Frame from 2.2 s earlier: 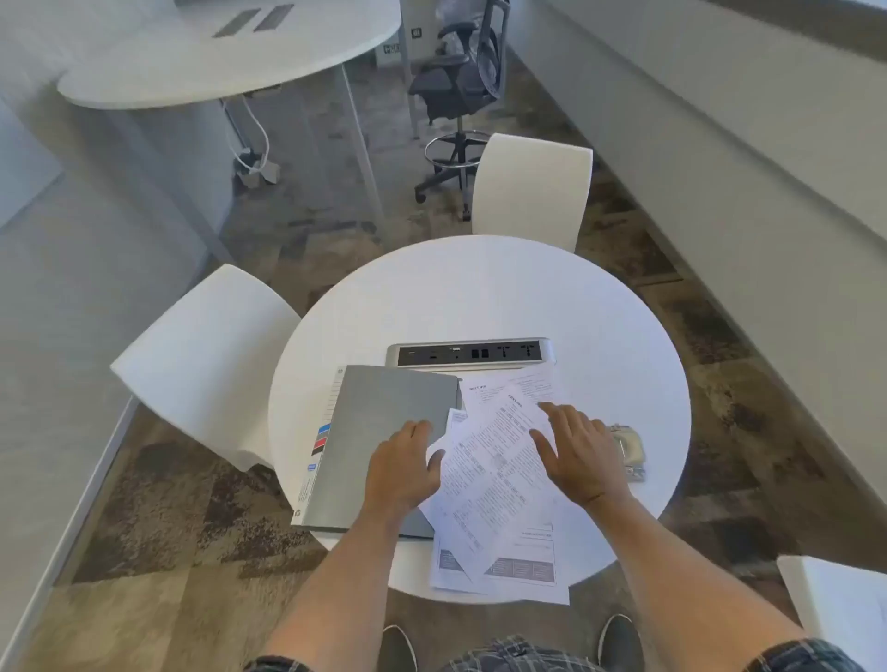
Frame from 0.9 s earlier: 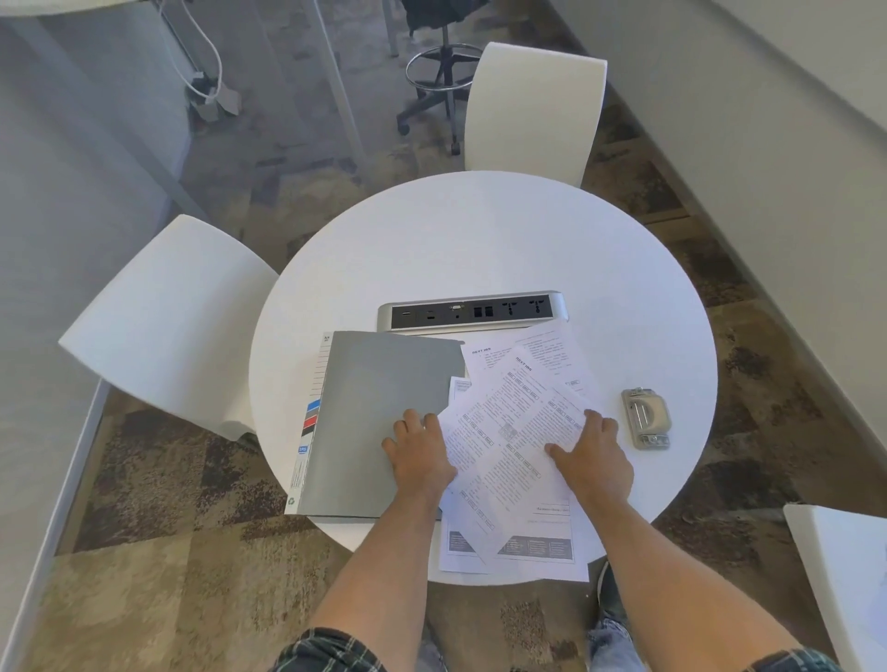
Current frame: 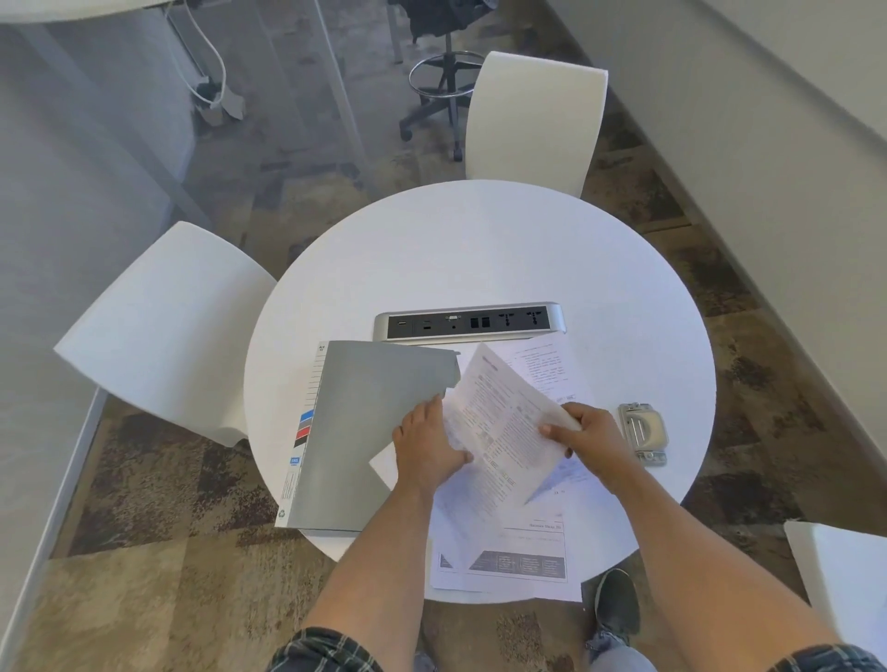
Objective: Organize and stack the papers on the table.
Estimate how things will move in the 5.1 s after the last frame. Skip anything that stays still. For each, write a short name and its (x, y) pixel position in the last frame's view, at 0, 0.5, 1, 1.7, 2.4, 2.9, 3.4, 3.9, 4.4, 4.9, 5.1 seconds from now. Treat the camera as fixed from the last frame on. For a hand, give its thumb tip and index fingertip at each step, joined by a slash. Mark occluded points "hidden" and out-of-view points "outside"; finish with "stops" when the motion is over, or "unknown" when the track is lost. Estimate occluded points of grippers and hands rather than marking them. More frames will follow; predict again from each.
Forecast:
test paper with bold title: (510, 536) (510, 536) (510, 536) (510, 536) (510, 536) (510, 536) (537, 503) (528, 504) (554, 452) (531, 426) (506, 442)
printed text sheet: (496, 436) (487, 442) (474, 440) (484, 423) (497, 434) (482, 434) (443, 469) (442, 481) (438, 463) (423, 451) (415, 438)
printed text sheet: (550, 381) (550, 381) (562, 422) (573, 421) (563, 403) hidden hidden hidden hidden hidden hidden
left hand: (475, 454)/(440, 400) (468, 416)/(450, 410) (430, 420)/(425, 426) (437, 408)/(440, 408) (434, 407)/(432, 407) (443, 420)/(438, 403) (402, 438)/(403, 418) (405, 447)/(407, 430) (399, 436)/(403, 422) (407, 430)/(418, 418) (435, 431)/(439, 414)
right hand: (544, 430)/(549, 430) (543, 407)/(544, 404) (573, 444)/(600, 431) (582, 411)/(589, 423) (556, 433)/(545, 415) (531, 400)/(517, 400) (538, 464)/(558, 409) (539, 465)/(539, 411) (592, 385)/(588, 396) (572, 346)/(556, 347) (556, 367)/(559, 388)

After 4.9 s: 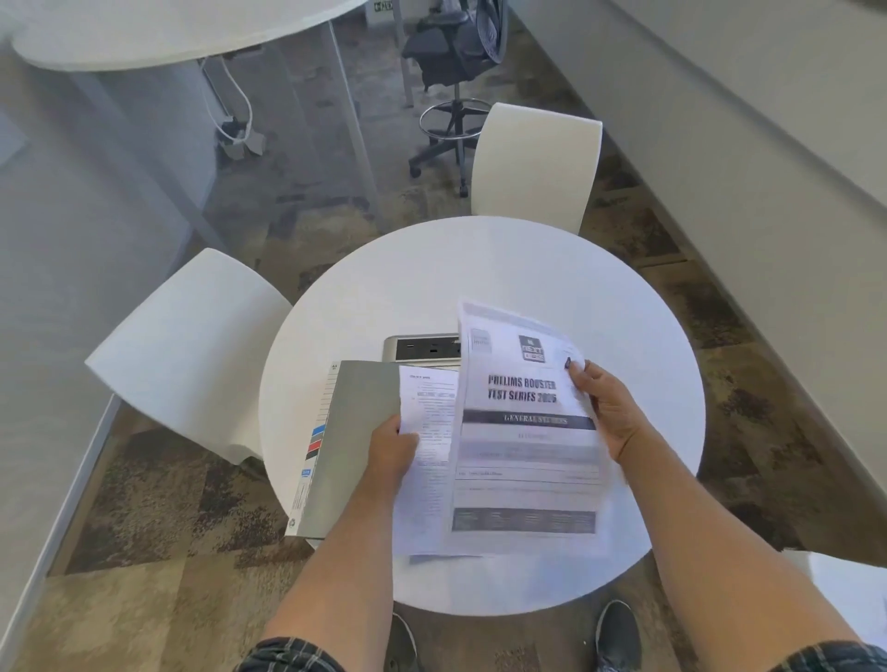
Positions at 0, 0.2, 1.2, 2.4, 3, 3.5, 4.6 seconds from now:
test paper with bold title: (528, 436) (505, 455) (523, 410) (537, 395) (541, 410) (536, 417) (536, 469)
left hand: (414, 444)/(424, 432) (439, 445)/(444, 429) (492, 412)/(484, 375) (499, 420)/(492, 388) (490, 405)/(489, 389) (490, 421)/(492, 408) (471, 474)/(476, 469)
right hand: (566, 367)/(552, 368) (553, 387)/(555, 407) (548, 400)/(548, 379) (563, 417)/(563, 396) (564, 399)/(568, 387) (565, 423)/(568, 411) (586, 455)/(586, 458)

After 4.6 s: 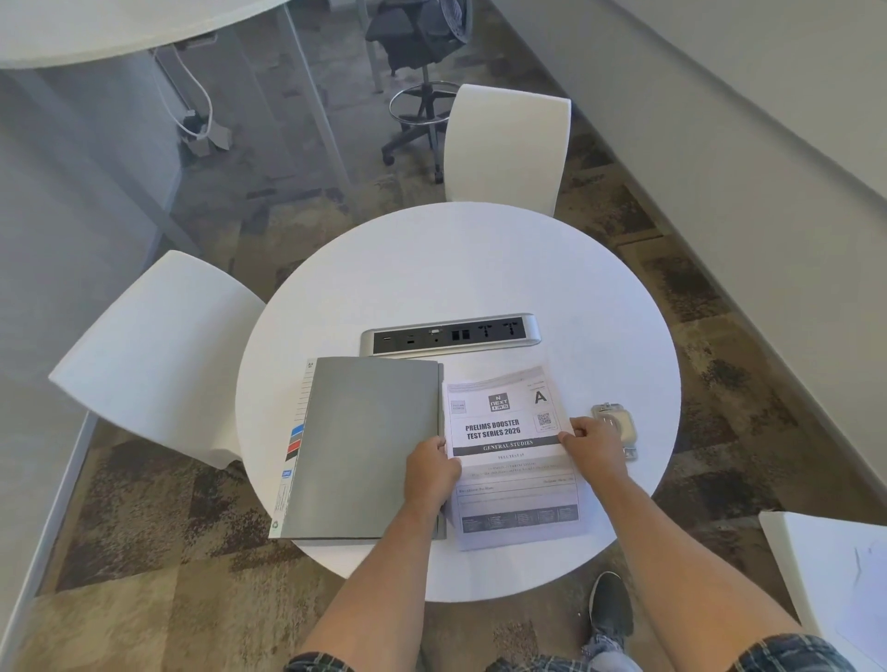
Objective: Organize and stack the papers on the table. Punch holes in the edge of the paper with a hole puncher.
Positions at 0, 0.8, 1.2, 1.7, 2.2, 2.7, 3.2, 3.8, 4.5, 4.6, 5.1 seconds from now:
metal hole puncher: (618, 428) (618, 428) (597, 398) (574, 395) (555, 400) (548, 384) (553, 389) (559, 397) (566, 385) stops
left hand: (452, 464)/(457, 458) (444, 470)/(456, 465) (452, 469)/(458, 467) (457, 464)/(446, 454) (459, 453)/(457, 451) (448, 447)/(449, 448) (448, 448)/(448, 448) (452, 450)/(453, 449) (464, 444)/(464, 445) stops
right hand: (565, 436)/(566, 439) (574, 443)/(578, 430) (610, 429)/(631, 425) (601, 426)/(620, 434) (592, 418)/(616, 424) (581, 431)/(578, 426) (585, 421)/(584, 426) (586, 429)/(595, 454) (584, 417)/(591, 430) stops

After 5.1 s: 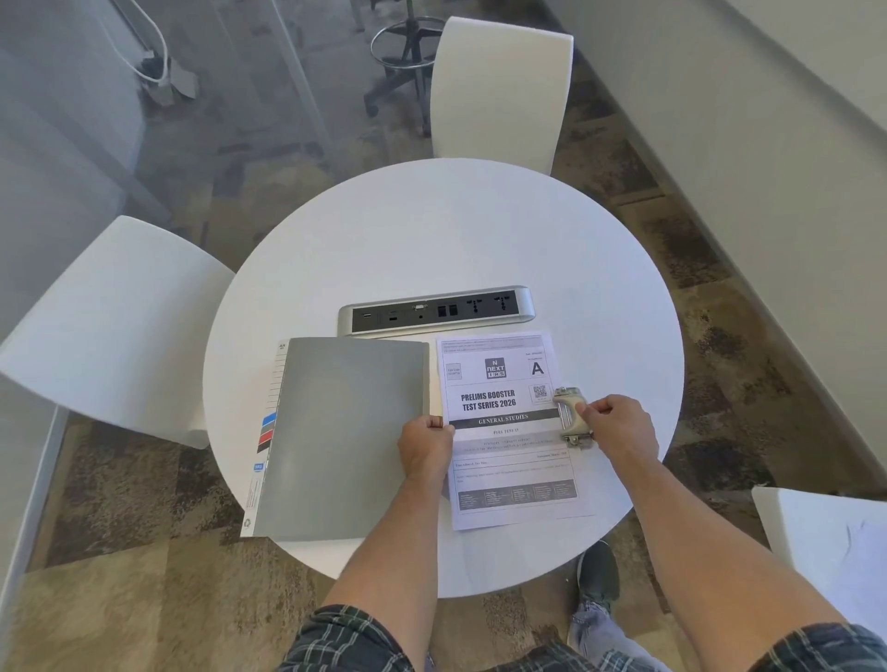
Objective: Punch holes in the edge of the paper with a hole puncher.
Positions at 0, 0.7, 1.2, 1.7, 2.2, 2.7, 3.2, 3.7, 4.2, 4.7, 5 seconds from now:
metal hole puncher: (574, 417) (570, 417) (570, 416) (571, 416) (572, 417) (573, 416) (573, 417) (594, 414) stops
test paper with bold title: (509, 427) (506, 428) (507, 423) (507, 425) (510, 426) (509, 425) (509, 425) (500, 427) (490, 416) (495, 429) (502, 439)
left hand: (449, 430)/(449, 431) (447, 430)/(449, 430) (449, 425)/(448, 426) (449, 427)/(450, 428) (450, 425)/(451, 425) (450, 425)/(451, 425) (450, 425)/(451, 424) (443, 423)/(442, 423) (428, 424)/(427, 423) (401, 494)/(403, 450) (379, 539)/(403, 457)
right hand: (581, 404)/(588, 418) (581, 407)/(589, 423) (582, 406)/(588, 419) (579, 406)/(582, 420) (572, 409)/(581, 425) (570, 404)/(601, 440) (572, 404)/(604, 434) (603, 400)/(619, 417) (529, 410)/(538, 406) (539, 428)/(541, 420) (544, 431)/(545, 425)

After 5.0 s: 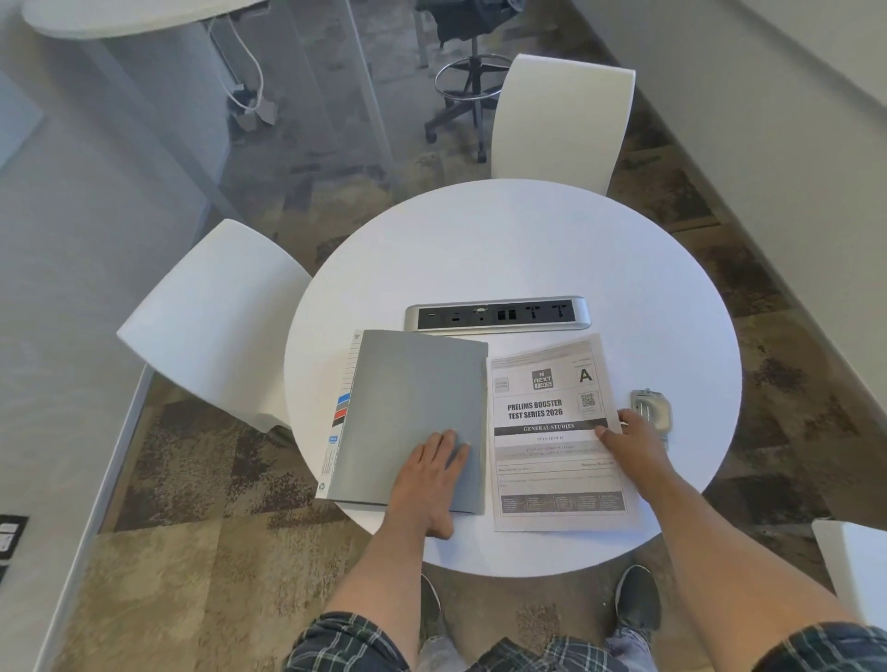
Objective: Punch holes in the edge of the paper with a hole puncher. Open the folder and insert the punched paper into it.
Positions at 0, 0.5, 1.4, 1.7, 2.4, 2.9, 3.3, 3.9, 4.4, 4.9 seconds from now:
gray ring binder folder: (409, 418) (412, 415) (440, 401) (437, 399) (415, 437) stops
test paper with bold title: (557, 434) (560, 439) (555, 418) (543, 451) (539, 461) (514, 448) (502, 440) (490, 426) stops
left hand: (438, 514)/(464, 442) (469, 484)/(474, 432) (464, 445)/(472, 439) (419, 464)/(421, 443) (294, 490)/(282, 481) (275, 517)/(272, 513) (295, 520)/(251, 526) (424, 472)/(419, 440) (433, 459)/(430, 443) (436, 457)/(432, 449)
right hand: (600, 428)/(601, 423) (610, 433)/(607, 424) (609, 420)/(603, 413) (598, 442)/(594, 442) (590, 450)/(593, 448) (565, 435)/(574, 433) (556, 429)/(569, 425) (466, 457)/(441, 443) (445, 457)/(439, 453) (440, 462)/(435, 454)

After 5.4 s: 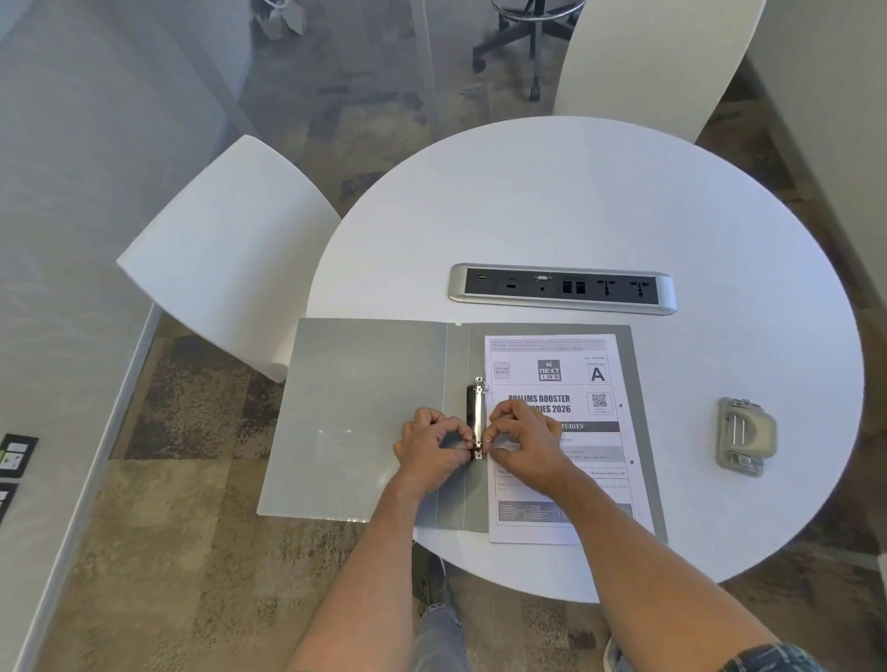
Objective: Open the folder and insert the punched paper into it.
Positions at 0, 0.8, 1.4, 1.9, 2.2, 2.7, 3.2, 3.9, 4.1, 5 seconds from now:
gray ring binder folder: (460, 423) (475, 454) (493, 460) (487, 467) (501, 502) (518, 577) stops
test paper with bold title: (561, 435) (565, 443) (571, 448) (578, 449) (598, 440) (554, 482) (451, 445) (555, 466) (577, 459) (567, 425)
left hand: (469, 454)/(475, 443) (502, 491)/(478, 420) (493, 511)/(488, 435) (493, 510)/(487, 435) (478, 479)/(488, 463) (480, 404)/(457, 390) (428, 383)/(413, 321) (593, 430)/(562, 396) (523, 421)/(516, 412) (483, 397)/(480, 394)
right hand: (489, 455)/(482, 451) (574, 442)/(611, 419) (596, 440)/(642, 446) (604, 441)/(607, 436) (631, 422)/(630, 413) (579, 434)/(576, 420) (501, 422)/(512, 379) (564, 421)/(553, 390) (586, 423)/(579, 404) (598, 405)/(601, 392)

